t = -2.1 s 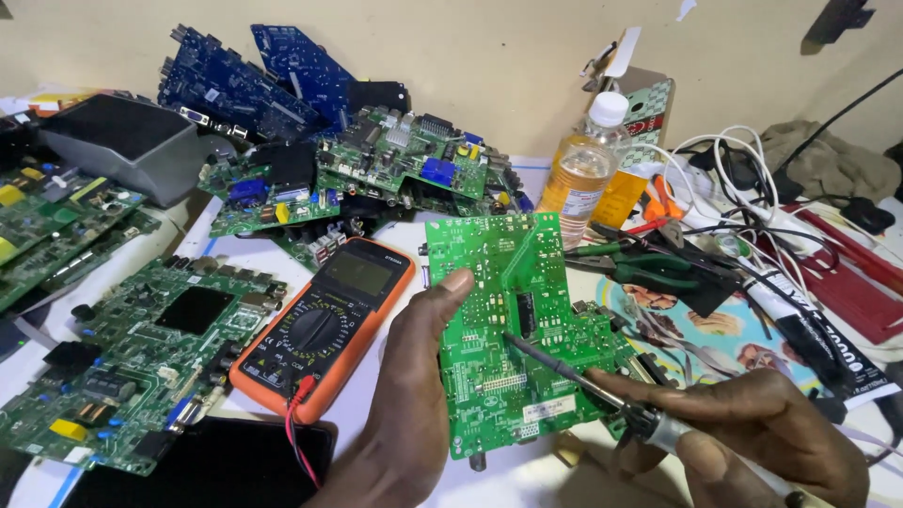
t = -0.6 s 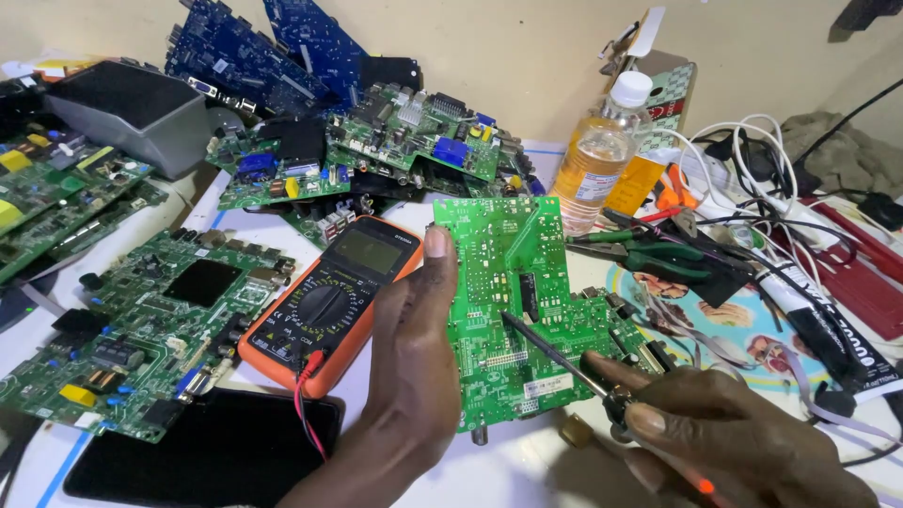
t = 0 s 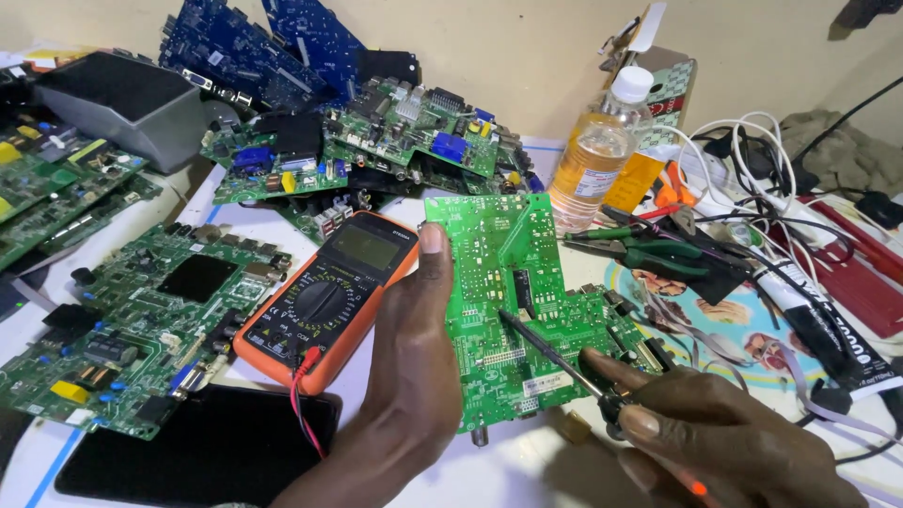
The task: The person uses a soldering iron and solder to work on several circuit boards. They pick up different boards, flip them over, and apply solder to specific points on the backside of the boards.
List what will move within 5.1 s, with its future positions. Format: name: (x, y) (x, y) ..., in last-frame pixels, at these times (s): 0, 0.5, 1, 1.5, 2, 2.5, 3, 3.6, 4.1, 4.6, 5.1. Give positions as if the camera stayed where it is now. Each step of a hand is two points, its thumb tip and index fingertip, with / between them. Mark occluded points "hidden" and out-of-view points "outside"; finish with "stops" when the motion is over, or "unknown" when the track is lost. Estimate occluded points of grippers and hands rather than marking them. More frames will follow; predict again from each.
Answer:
soldering iron: (618, 409) (620, 404) (612, 407) (626, 402) (616, 377) (627, 368) (633, 367) (620, 369) (628, 369) (619, 371) (617, 371)
left hand: (425, 231)/(408, 307) (435, 227)/(470, 230) (447, 229)/(410, 331) (460, 228)/(410, 315) (489, 266)/(482, 271) (460, 319)/(480, 290) (461, 313)/(489, 291) (463, 338)/(498, 280) (469, 343)/(509, 297) (465, 347)/(505, 284) (468, 344)/(499, 301)
right hand: (642, 486)/(626, 427) (640, 405)/(586, 361) (633, 408)/(597, 389) (645, 405)/(585, 390) (629, 412)/(629, 369) (648, 387)/(636, 361) (655, 380)/(635, 360) (639, 387)/(627, 356) (648, 386)/(633, 360) (643, 393)/(630, 365) (633, 393)/(622, 359)

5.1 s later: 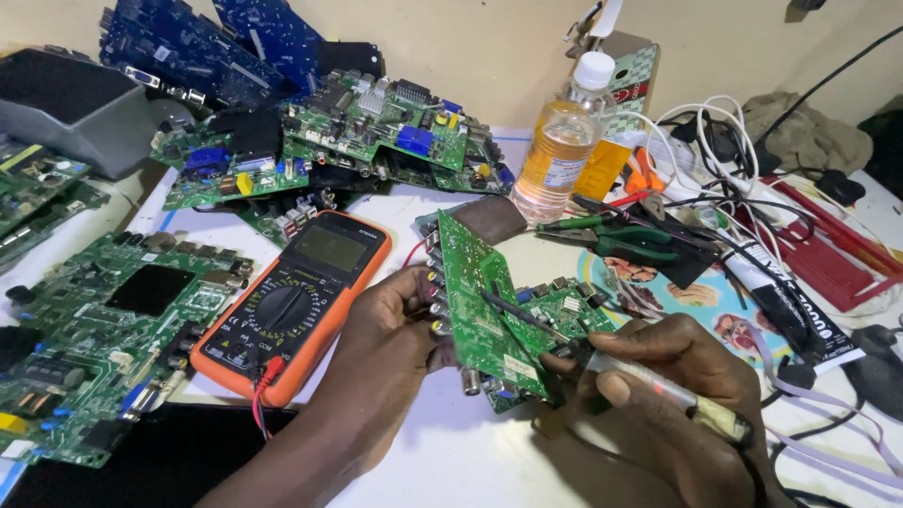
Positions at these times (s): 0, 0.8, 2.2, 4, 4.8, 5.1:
soldering iron: (594, 361) (611, 370) (720, 324) hidden hidden (798, 273)
bright green L-shaped circuit board: (485, 310) (561, 307) (852, 266) stops
small dark electronic component: hidden hidden (536, 326) (576, 328) hidden hidden
green circuit board with black square heatsink: (104, 339) (104, 339) (104, 339) (85, 351) (107, 146) (541, 286)
left hand: (445, 342)/(474, 296) (495, 329)/(517, 285) (541, 340)/(540, 303) (8, 323)/outside (1, 209)/outside (462, 274)/(449, 237)
right hand: (611, 383)/(599, 349) (550, 409)/(594, 331) (774, 326)/(712, 297) unknown

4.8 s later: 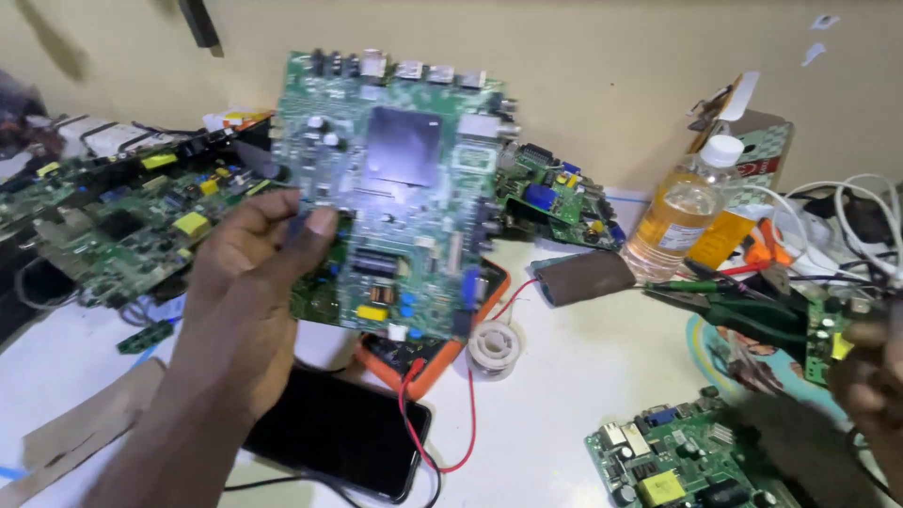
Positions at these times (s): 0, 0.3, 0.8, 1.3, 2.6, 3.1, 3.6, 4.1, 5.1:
soldering iron: hidden outside (856, 345) outside outside outside outside outside hidden
green circuit board with black square heatsink: (388, 190) (662, 330) (676, 384) (725, 366) (762, 382) (767, 387) (603, 276) (618, 352) (493, 268)
left hand: (325, 222)/(302, 196) (606, 302)/(585, 275) (656, 402)/(631, 350) (625, 410)/(634, 347) (619, 350)/(651, 330) (628, 348)/(666, 327) (522, 290)/(511, 241) (562, 302)/(558, 265) (420, 230)/(432, 215)
right hand: outside/(899, 350) (885, 336)/(809, 355) (767, 372)/(825, 389) (855, 377)/outside (894, 425)/outside outside (818, 381)/(886, 422) (776, 384)/(852, 420) (794, 379)/(853, 420)

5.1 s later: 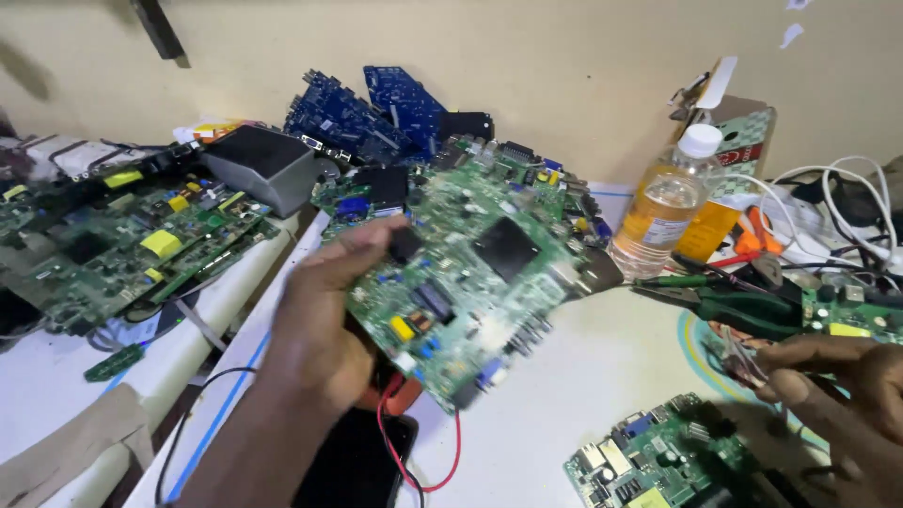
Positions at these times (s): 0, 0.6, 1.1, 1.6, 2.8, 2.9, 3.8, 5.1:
green circuit board with black square heatsink: (466, 275) (249, 270) (257, 296) stops
green circuit board with yellow transformer: (116, 247) (116, 247) (100, 243) (13, 214) (272, 207) stops
blue circuit board with silver heatsink: (92, 183) (92, 183) (92, 183) (92, 183) (92, 183) (92, 183) (446, 118) (689, 344)
left hand: (385, 240)/(399, 222) (173, 276)/(159, 262) (69, 310)/(48, 309) (8, 253)/(28, 239) (41, 244)/(39, 242) (40, 215)/(11, 178) (317, 178)/(321, 163) (534, 315)/(528, 275)
right hand: (788, 377)/(852, 420) (773, 382)/(852, 445) (754, 371)/(749, 401) (754, 374)/(751, 407) (754, 378)/(832, 434) (766, 384)/(811, 425) (796, 372)/(858, 420) (836, 422)/outside

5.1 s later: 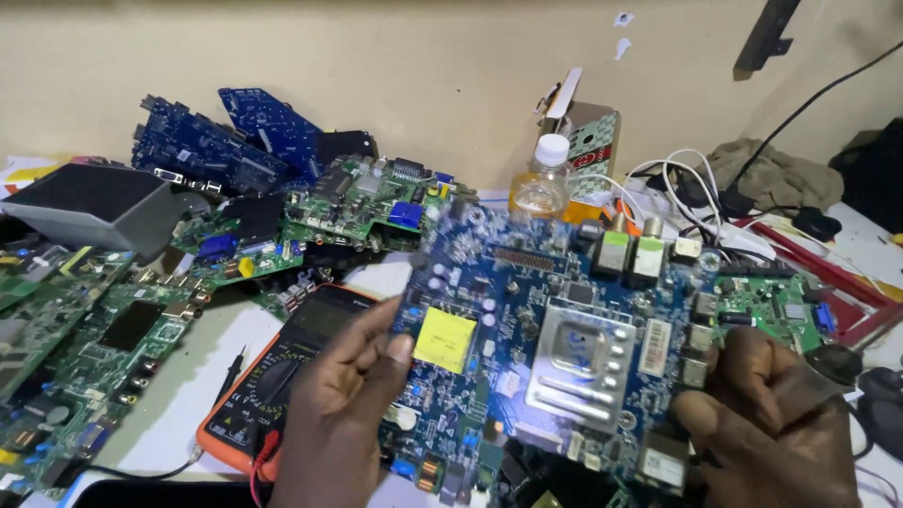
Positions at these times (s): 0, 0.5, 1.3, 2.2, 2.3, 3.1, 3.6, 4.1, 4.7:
soldering iron: (825, 370) (807, 370) (722, 344) (715, 345) (714, 344) (694, 396) (704, 385) (655, 443) (663, 247)
blue circuit board with silver heatsink: (550, 346) (602, 334) (547, 333) (540, 343) (541, 344) (517, 450) (530, 450) (514, 457) (534, 301)
white spool of solder wire: (368, 388) (368, 388) (368, 388) (368, 388) (368, 388) (372, 387) (375, 386) (374, 373) (316, 326)
left hand: (403, 342)/(404, 297) (405, 370)/(402, 336) (478, 476)/(445, 365) (459, 492)/(438, 359) (475, 490)/(442, 361) (385, 447)/(434, 423) (393, 421)/(374, 365) (417, 395)/(398, 362) (326, 338)/(319, 288)
right hand: (676, 395)/(752, 415) (686, 406)/(741, 407) (632, 380)/(687, 391) (630, 384)/(682, 396) (629, 383)/(681, 393) (619, 429)/(677, 434) (628, 413)/(637, 427) outside/(539, 432) (627, 316)/(618, 281)

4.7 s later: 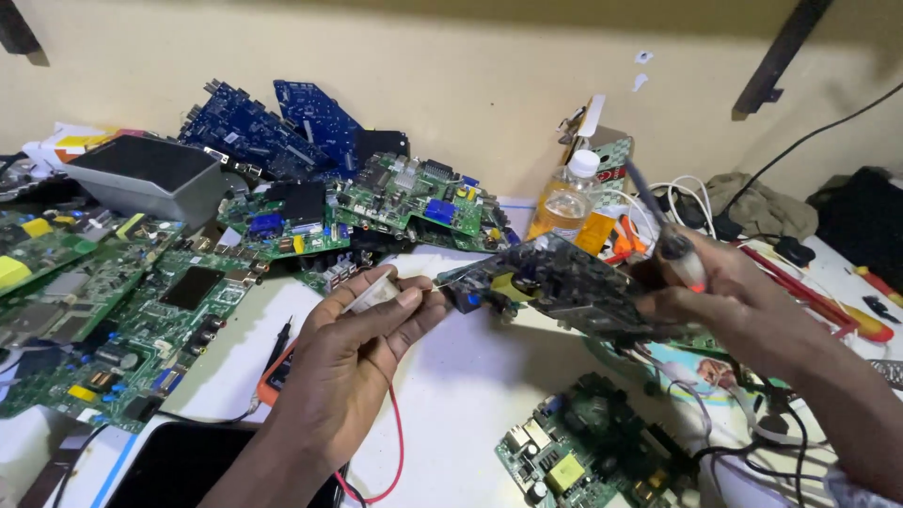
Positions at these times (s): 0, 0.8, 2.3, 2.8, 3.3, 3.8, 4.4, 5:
soldering iron: (677, 251) (625, 403) (635, 399) (635, 400) (637, 400) (634, 400) stops
blue circuit board with silver heatsink: (564, 289) (542, 401) stops
white spool of solder wire: (375, 296) (442, 355) (459, 376) stops
left hand: (408, 298)/(389, 261) (482, 375)/(471, 336) (493, 394)/(484, 361) stops
right hand: (644, 306)/(635, 279) (597, 465)/(537, 376) (667, 413)/(627, 381) (671, 411)/(629, 385) (672, 411)/(631, 387) (667, 408)/(627, 383) stops

